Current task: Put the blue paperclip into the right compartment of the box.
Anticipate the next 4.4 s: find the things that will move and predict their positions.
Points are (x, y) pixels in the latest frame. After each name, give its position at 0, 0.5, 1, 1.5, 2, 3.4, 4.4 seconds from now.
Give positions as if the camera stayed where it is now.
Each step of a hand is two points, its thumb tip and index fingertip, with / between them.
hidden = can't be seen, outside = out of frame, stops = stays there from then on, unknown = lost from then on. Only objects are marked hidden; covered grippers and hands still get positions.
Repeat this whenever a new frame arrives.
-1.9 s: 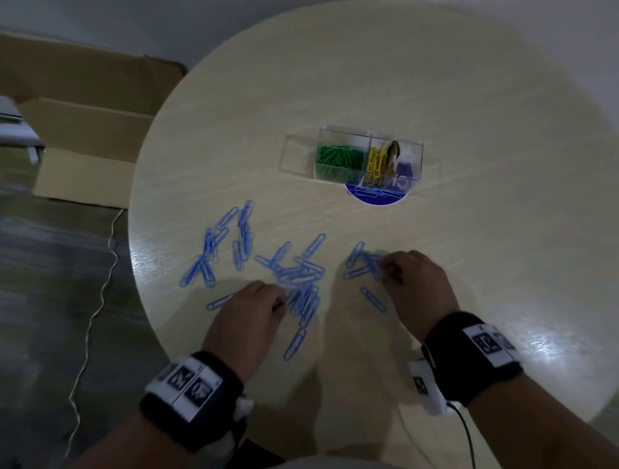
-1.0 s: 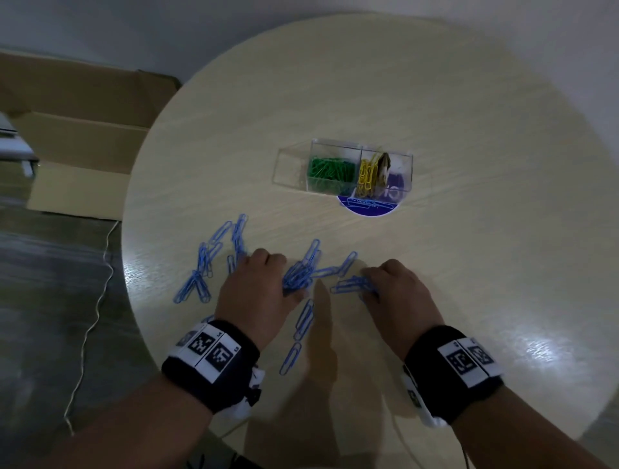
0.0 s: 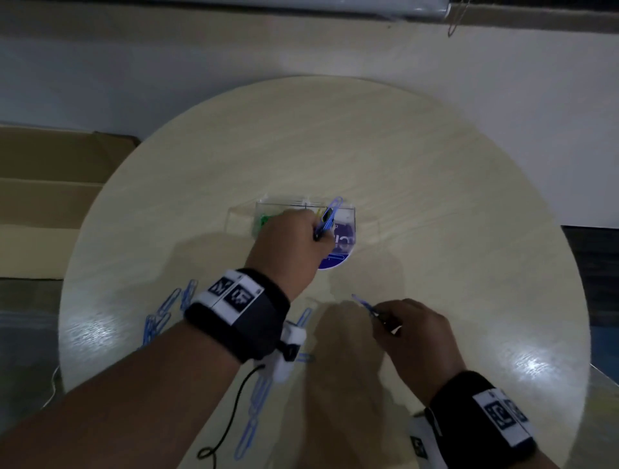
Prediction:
bunch of blue paperclips: (328, 218) (343, 232) hidden hidden hidden hidden hidden
bunch of blue paperclips: (367, 307) (379, 255) hidden hidden hidden hidden hidden
bunch of blue paperclips: (153, 327) (153, 327) (153, 327) (150, 361) (169, 339) (238, 348) (325, 218)
bunch of blue paperclips: hidden hidden hidden hidden (291, 289) (279, 341) (362, 291)
left hand: (330, 232)/(315, 244) (326, 197)/(324, 188) (227, 275)/(229, 266) (148, 400)/(146, 381) (146, 364)/(155, 330) (223, 368)/(218, 362) (328, 221)/(323, 230)
right hand: (375, 326)/(370, 319) (383, 270)/(382, 266) (346, 207)/(357, 225) (350, 254)/(345, 248) (311, 311)/(304, 294) (288, 351)/(287, 341) (368, 309)/(362, 298)

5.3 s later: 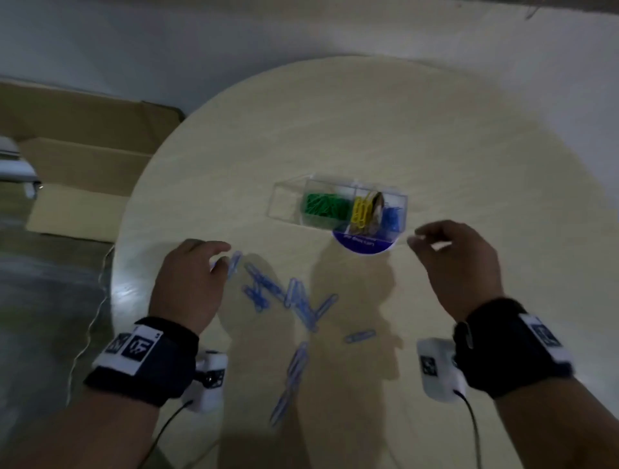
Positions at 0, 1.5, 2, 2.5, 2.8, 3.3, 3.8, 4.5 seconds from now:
bunch of blue paperclips: (233, 263) (230, 293) (247, 319) (249, 329) (310, 285) hidden hidden hidden
bunch of blue paperclips: hidden (327, 295) (302, 317) (344, 316) (387, 311) (443, 259) hidden hidden
bunch of blue paperclips: (265, 282) (265, 282) (265, 282) (265, 282) (265, 282) (265, 282) (265, 282) (253, 305)
left hand: (225, 255)/(229, 247) (222, 301)/(225, 296) (239, 324)/(240, 320) (235, 349)/(237, 343) (314, 292)/(306, 293) (403, 197)/(392, 196) (289, 218)/(293, 223) (233, 308)/(233, 306)
right hand: (410, 239)/(416, 240) (332, 304)/(327, 297) (309, 328)/(311, 321) (350, 320)/(350, 314) (388, 322)/(386, 315) (446, 265)/(442, 254) (400, 202)/(404, 199) (356, 344)/(351, 341)

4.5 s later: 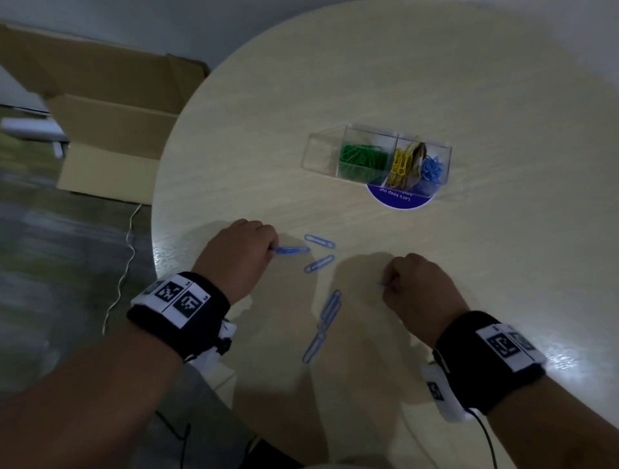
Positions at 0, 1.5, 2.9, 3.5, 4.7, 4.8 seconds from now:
bunch of blue paperclips: (290, 250) (320, 246) hidden hidden hidden hidden
bunch of blue paperclips: (325, 322) (363, 333) (455, 151) (438, 150) hidden hidden
single blue paperclip: hidden hidden (335, 237) (335, 237) (370, 191) (414, 163)
left hand: (270, 254)/(270, 252) (302, 259)/(308, 247) (376, 129)/(383, 124) (325, 227)/(330, 221) (375, 192)/(376, 192) (411, 168)/(412, 165)
right hand: (390, 294)/(386, 289) (372, 341)/(371, 337) (459, 161)/(463, 160) (453, 162)/(447, 156) (452, 159)/(446, 151) (478, 157)/(474, 145)

